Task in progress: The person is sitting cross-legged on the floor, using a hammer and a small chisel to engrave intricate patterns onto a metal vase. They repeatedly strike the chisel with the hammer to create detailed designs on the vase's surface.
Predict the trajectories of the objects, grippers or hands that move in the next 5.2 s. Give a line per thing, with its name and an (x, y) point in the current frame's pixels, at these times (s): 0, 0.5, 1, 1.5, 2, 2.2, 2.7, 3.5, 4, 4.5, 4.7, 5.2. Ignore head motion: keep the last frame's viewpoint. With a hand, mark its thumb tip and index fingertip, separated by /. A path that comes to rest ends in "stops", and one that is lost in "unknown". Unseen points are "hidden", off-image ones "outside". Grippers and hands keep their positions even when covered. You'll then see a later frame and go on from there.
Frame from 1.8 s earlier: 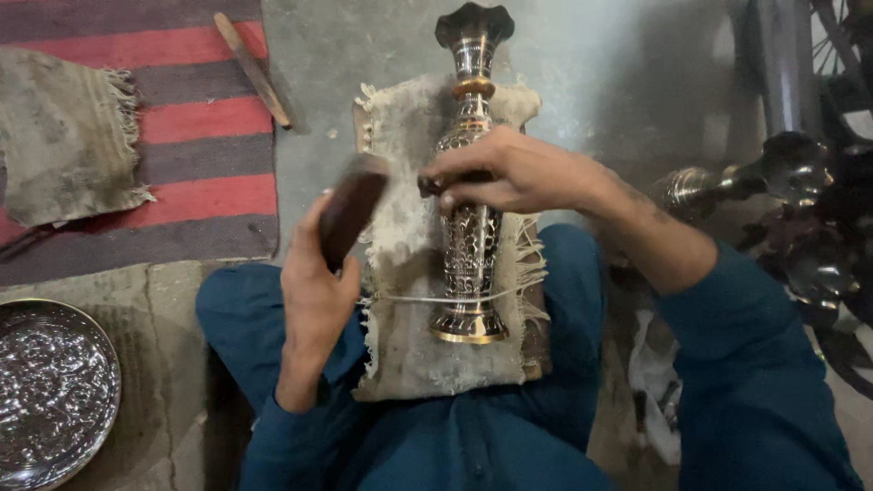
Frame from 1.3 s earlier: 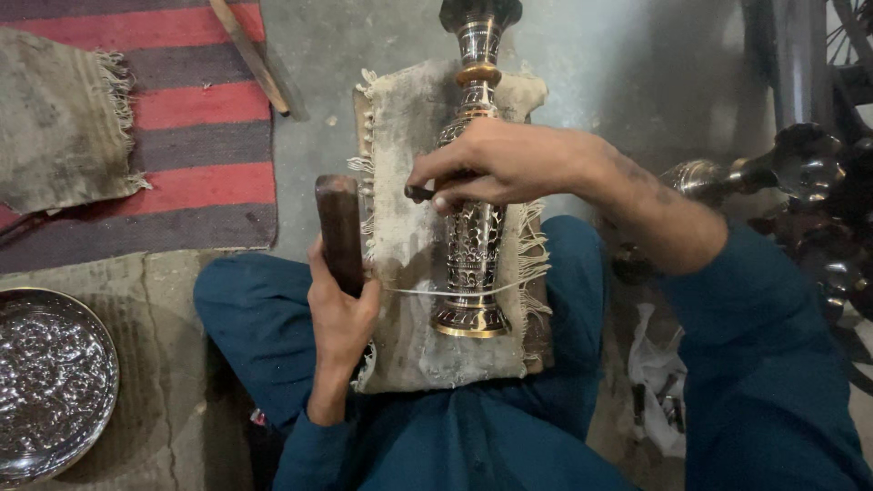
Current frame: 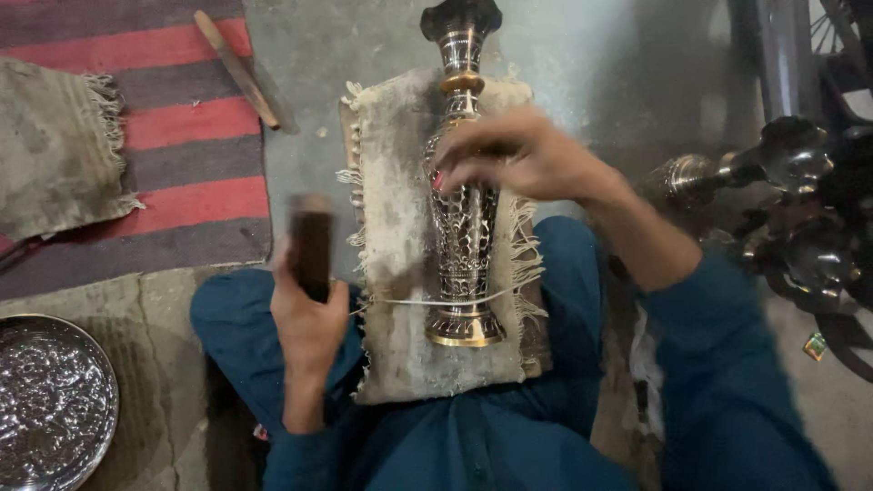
dark wooden mallet bar: (311, 251) (352, 273) (330, 297) (330, 297) (339, 272) (306, 209) (341, 108) (356, 106) (366, 106) (313, 92) (315, 92) (356, 93)
small chisel with red band: (442, 175) (576, 148) (578, 191) (502, 186) (469, 162) (459, 165) (458, 167) (467, 162) stops
left hand: (337, 262)/(289, 207) (369, 292)/(360, 246) (513, 336)/(528, 316) (452, 327)/(448, 328) (338, 307)/(336, 266) (319, 257)/(311, 203) (310, 96)/(365, 64) (325, 141)/(359, 63) (330, 106)/(370, 66) (334, 93)/(378, 62) (331, 89)/(378, 58) (335, 93)/(378, 47)
right hand: (460, 179)/(443, 168) (545, 126)/(555, 131) (573, 189)/(573, 177) (496, 193)/(500, 177) (460, 171)/(470, 149) (449, 174)/(461, 154) (448, 174)/(461, 151) (456, 171)/(471, 147) (457, 165)/(472, 137) (459, 162)/(475, 125) (460, 164)/(476, 128) (463, 169)/(474, 140)

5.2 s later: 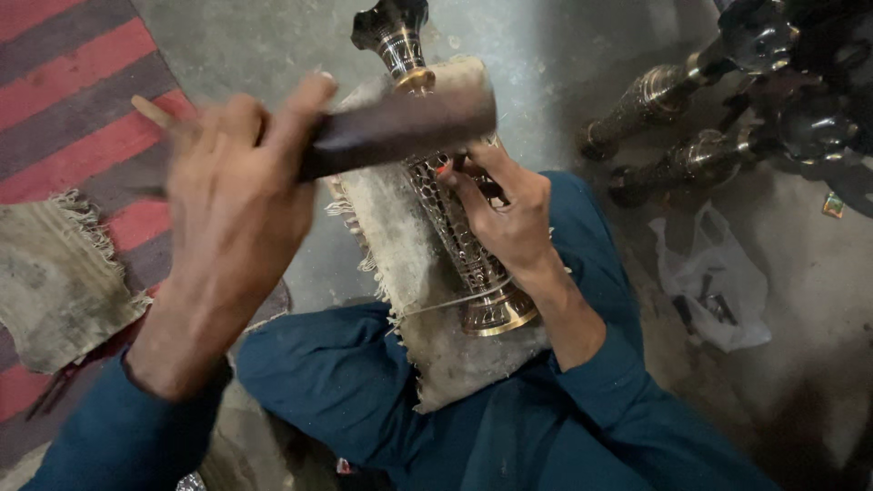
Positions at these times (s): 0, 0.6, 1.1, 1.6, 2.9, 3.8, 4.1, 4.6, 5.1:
dark wooden mallet bar: (327, 145) (316, 184) (346, 173) (273, 184) (303, 176) (296, 180) (290, 217) (300, 194) (337, 126)
small chisel with red band: (453, 164) (460, 173) (455, 177) (461, 173) (457, 175) (460, 174) (494, 146) (469, 129) (465, 133)
left hand: (303, 146)/(330, 90) (363, 224)/(324, 163) (331, 220)/(329, 130) (278, 188)/(313, 119) (313, 167)/(341, 124) (306, 178)/(335, 125) (366, 227)/(326, 181) (360, 232)/(313, 175) (305, 176)/(317, 83)
right hand: (449, 170)/(450, 140) (456, 170)/(454, 144) (452, 187)/(457, 159) (456, 180)/(461, 155) (453, 177)/(457, 136) (457, 177)/(458, 147) (497, 140)/(497, 124) (459, 121)/(460, 93) (457, 125)/(461, 93)

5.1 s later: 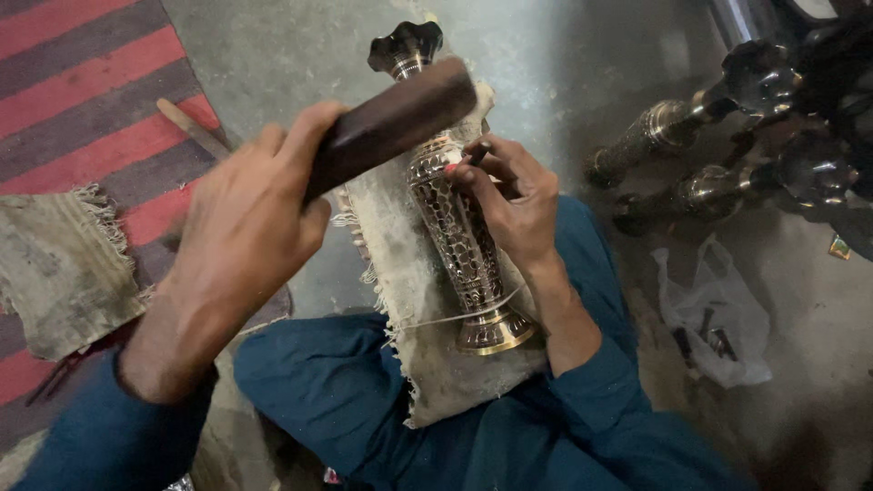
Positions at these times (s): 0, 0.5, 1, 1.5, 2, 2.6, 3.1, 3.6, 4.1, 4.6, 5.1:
dark wooden mallet bar: (344, 150) (334, 144) (323, 144) (348, 138) (313, 125) (379, 97) (338, 142) (344, 153) (310, 169) (341, 157) (299, 159)
small chisel with red band: (467, 161) (469, 159) (467, 160) (470, 162) (470, 159) (480, 155) (483, 161) (455, 172) stops
left hand: (312, 193)/(328, 110) (319, 151)/(367, 91) (327, 145)/(365, 90) (332, 158)/(363, 81) (322, 133)/(360, 78) (337, 135)/(375, 57) (310, 162)/(332, 99) (323, 210)/(322, 116) (304, 174)/(347, 111) (313, 184)/(335, 108) (305, 161)/(337, 102)
right hand: (458, 153)/(465, 124) (452, 149)/(459, 119) (451, 154)/(457, 125) (449, 151)/(458, 118) (456, 150)/(456, 117) (469, 139)/(471, 107) (474, 149)/(467, 122) (446, 171)/(447, 142) (444, 174)/(446, 151) (444, 174)/(444, 147) (442, 168)/(438, 144)

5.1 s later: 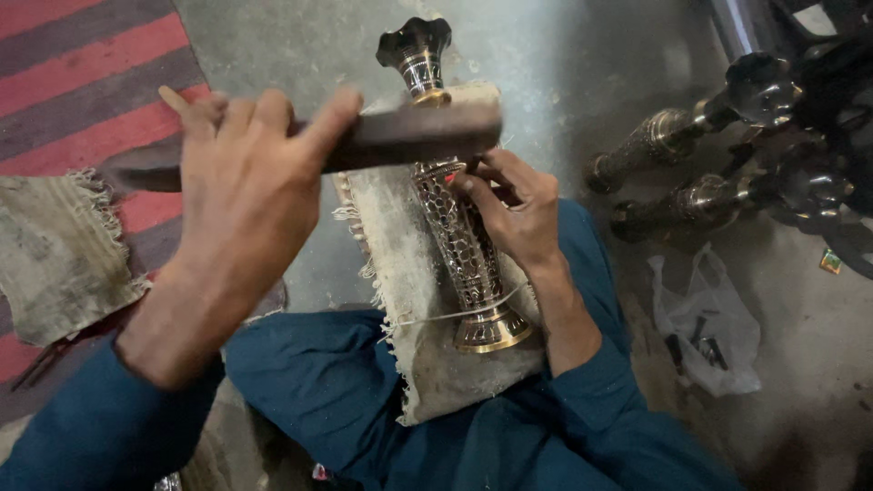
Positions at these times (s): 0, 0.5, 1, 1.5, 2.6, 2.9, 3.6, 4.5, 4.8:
dark wooden mallet bar: (307, 147) (341, 140) (336, 129) (372, 179) (366, 166) (341, 166) (362, 149) (280, 168) (339, 192)
small chisel with red band: (464, 169) (466, 170) (474, 158) (469, 179) (465, 179) (464, 179) (466, 179) (478, 169) (495, 171)
left hand: (312, 150)/(348, 92) (320, 162)/(349, 89) (320, 135)/(367, 66) (345, 230)/(348, 150) (329, 193)/(349, 121) (317, 175)/(348, 120) (327, 177)/(352, 106) (304, 166)/(348, 112) (366, 230)/(338, 158)
right hand: (448, 163)/(446, 139) (455, 164)/(450, 134) (463, 156)/(460, 130) (467, 179)/(464, 150) (452, 176)/(453, 147) (452, 177)/(450, 151) (459, 173)/(452, 151) (480, 169)/(475, 150) (491, 172)/(491, 150)

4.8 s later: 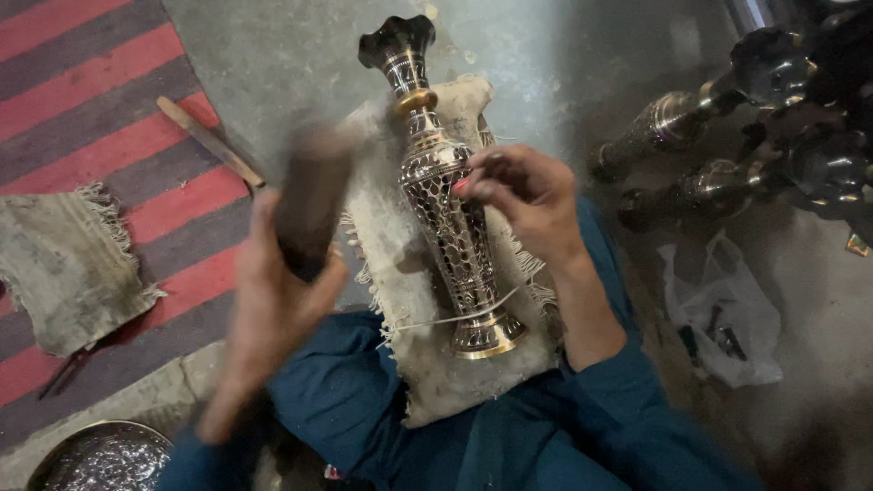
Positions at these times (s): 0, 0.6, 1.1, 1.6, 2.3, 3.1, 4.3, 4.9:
dark wooden mallet bar: (311, 207) (340, 184) (356, 173) (332, 183) (350, 161) (365, 140) (347, 191) (345, 193)
small chisel with red band: (476, 175) (453, 189) (452, 189) (452, 193) (452, 194) (462, 179) (472, 194) (465, 199)
left hand: (343, 243)/(308, 173) (337, 246)/(315, 159) (311, 210)/(343, 143) (320, 201)/(339, 139) (318, 182)/(350, 132) (336, 191)/(350, 103) (388, 235)/(352, 181) (337, 208)/(364, 142)
right hand: (472, 176)/(470, 154) (456, 200)/(450, 167) (450, 203)/(447, 175) (447, 203)/(442, 175) (460, 205)/(452, 178) (464, 188)/(457, 160) (475, 210)/(468, 179) (471, 207)/(467, 177)

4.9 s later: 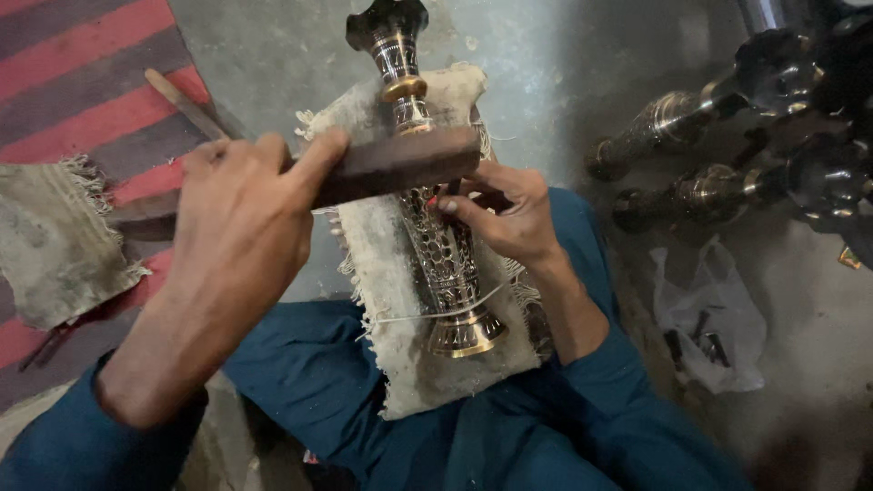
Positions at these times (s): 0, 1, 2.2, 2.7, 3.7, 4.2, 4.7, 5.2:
dark wooden mallet bar: (311, 183) (295, 164) (343, 132) (301, 177) (352, 172) (325, 173) (349, 167) (327, 160)
small chisel with red band: (443, 194) (443, 193) (446, 182) (482, 155) (462, 195) stops
left hand: (304, 198)/(332, 129) (304, 167)/(341, 120) (325, 199)/(327, 99) (283, 209)/(300, 138) (323, 224)/(341, 130) (319, 197)/(362, 127) (317, 177)/(359, 138) (321, 175)/(355, 117)
right hand: (449, 202)/(446, 171) (449, 201)/(443, 174) (452, 198)/(440, 172) (483, 160)/(475, 144) (463, 207)/(460, 182) (460, 211)/(457, 186) stops

